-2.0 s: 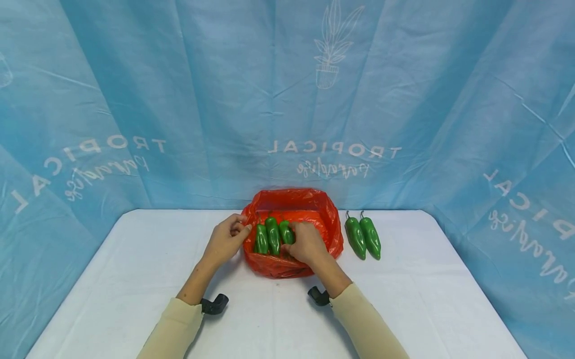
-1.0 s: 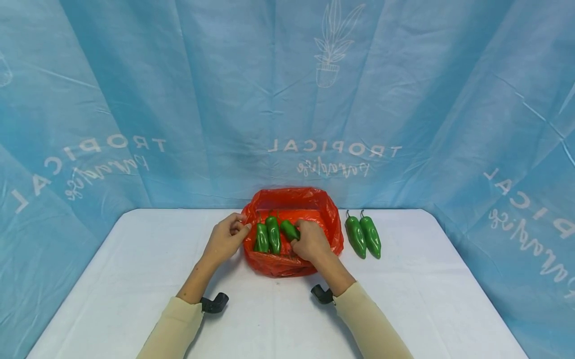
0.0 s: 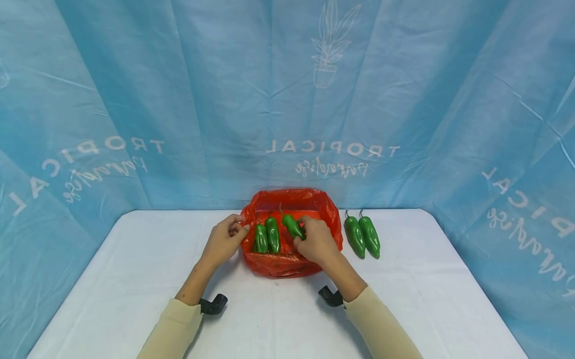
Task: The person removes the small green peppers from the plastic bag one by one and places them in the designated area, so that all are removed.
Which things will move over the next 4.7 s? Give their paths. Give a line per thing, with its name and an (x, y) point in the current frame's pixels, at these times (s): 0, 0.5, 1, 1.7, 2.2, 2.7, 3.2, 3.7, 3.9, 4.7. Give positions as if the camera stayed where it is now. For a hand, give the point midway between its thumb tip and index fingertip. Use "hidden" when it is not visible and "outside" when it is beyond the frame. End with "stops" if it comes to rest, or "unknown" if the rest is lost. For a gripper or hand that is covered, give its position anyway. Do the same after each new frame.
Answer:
small green pepper: (294, 228) (295, 225) (299, 222) (312, 223) (324, 224) (337, 224) (349, 224) (359, 224) (363, 223) (374, 224)
right hand: (290, 229) (291, 226) (296, 224) (309, 227) (321, 227) (334, 228) (346, 228) (358, 226) (360, 226) (372, 225)

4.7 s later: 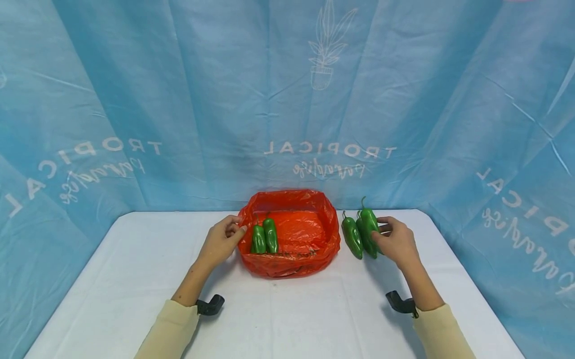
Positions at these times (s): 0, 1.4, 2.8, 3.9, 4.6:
small green pepper: (371, 224) (382, 235) stops
right hand: (369, 225) (379, 233) (381, 229) (351, 221) (323, 222)

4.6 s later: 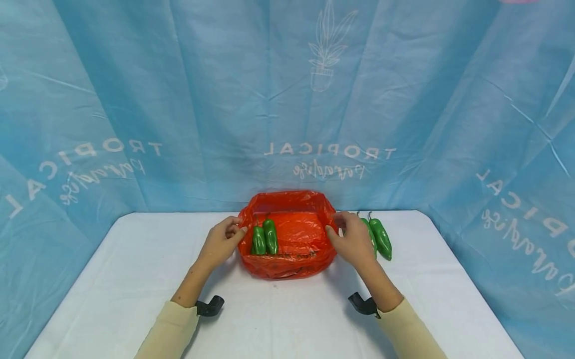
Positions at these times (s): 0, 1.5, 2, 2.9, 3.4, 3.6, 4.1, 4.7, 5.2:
small green pepper: (270, 237) (270, 237) (270, 237) (270, 237) (270, 236) (270, 236) (270, 236) (273, 233) (280, 230)
right hand: (323, 222) (283, 228) (274, 231) (265, 230) (266, 234) (265, 235) (265, 237) (269, 235) (275, 229)

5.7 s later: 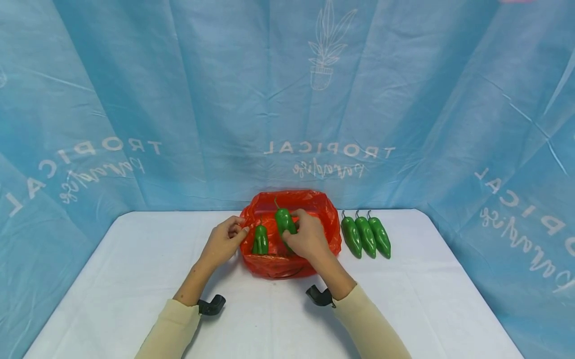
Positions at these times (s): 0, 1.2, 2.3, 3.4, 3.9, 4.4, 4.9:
small green pepper: (287, 226) (308, 221) (342, 224) (376, 226) (388, 227) (394, 228) (396, 230)
right hand: (281, 223) (303, 218) (337, 223) (373, 227) (383, 226) (390, 226) (393, 227)

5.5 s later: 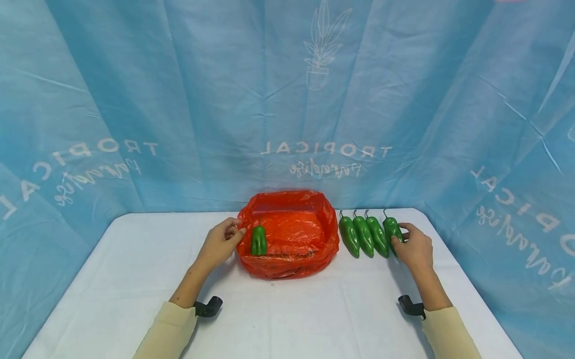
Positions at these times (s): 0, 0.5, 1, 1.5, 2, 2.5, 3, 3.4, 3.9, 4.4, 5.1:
right hand: (390, 230) (387, 228) (384, 227) (385, 225) (380, 219) (363, 218) (342, 218) (326, 219) (310, 221) (291, 224) (272, 231)

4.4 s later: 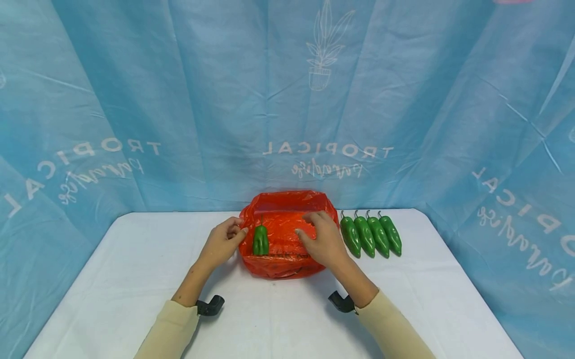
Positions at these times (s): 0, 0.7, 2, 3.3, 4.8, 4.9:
small green pepper: (261, 240) (261, 240) (259, 237) (264, 234) (280, 224) (282, 223)
right hand: (293, 224) (274, 230) (252, 243) (260, 243) (275, 227) (277, 225)

